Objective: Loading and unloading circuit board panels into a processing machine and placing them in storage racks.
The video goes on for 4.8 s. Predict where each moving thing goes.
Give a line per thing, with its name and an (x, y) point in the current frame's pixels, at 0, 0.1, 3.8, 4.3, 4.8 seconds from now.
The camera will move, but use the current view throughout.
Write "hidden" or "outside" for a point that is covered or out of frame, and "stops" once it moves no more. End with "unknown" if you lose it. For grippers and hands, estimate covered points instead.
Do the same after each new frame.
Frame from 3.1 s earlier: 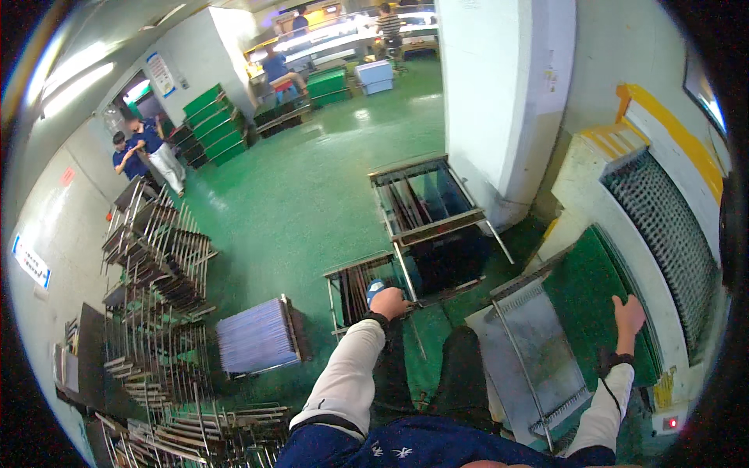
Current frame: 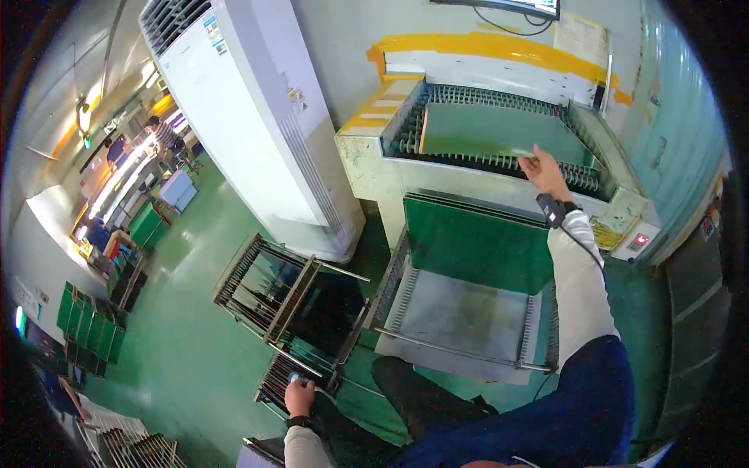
green circuit board panel: (503, 133) (500, 117) stops

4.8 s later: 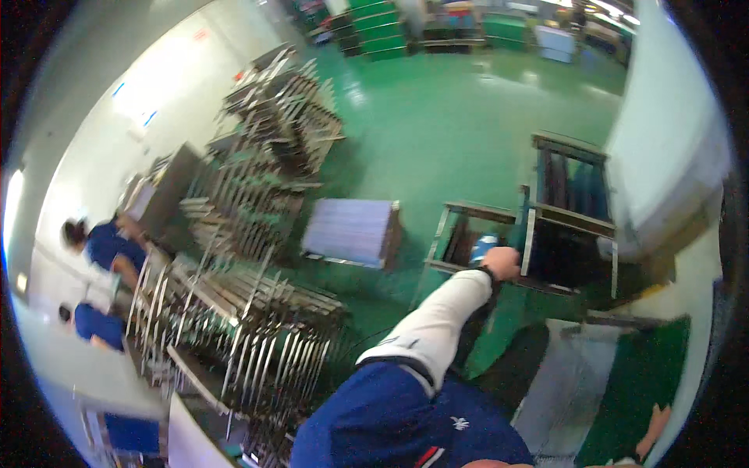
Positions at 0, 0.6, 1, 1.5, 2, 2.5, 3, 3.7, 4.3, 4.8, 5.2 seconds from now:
green circuit board panel: (641, 388) (648, 384) (681, 388) hidden hidden hidden hidden hidden hidden hidden hidden

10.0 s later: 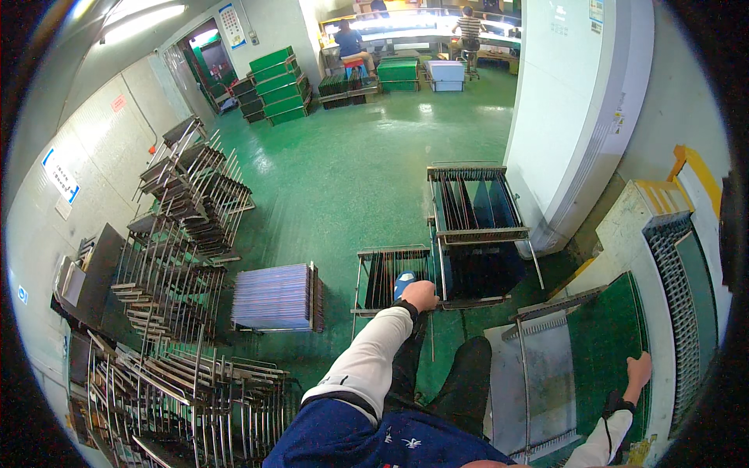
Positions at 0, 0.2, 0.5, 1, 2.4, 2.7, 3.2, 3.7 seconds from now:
green circuit board panel: (606, 351) (606, 351) (606, 351) (606, 351) (685, 311) (705, 292) (685, 316) (681, 325)

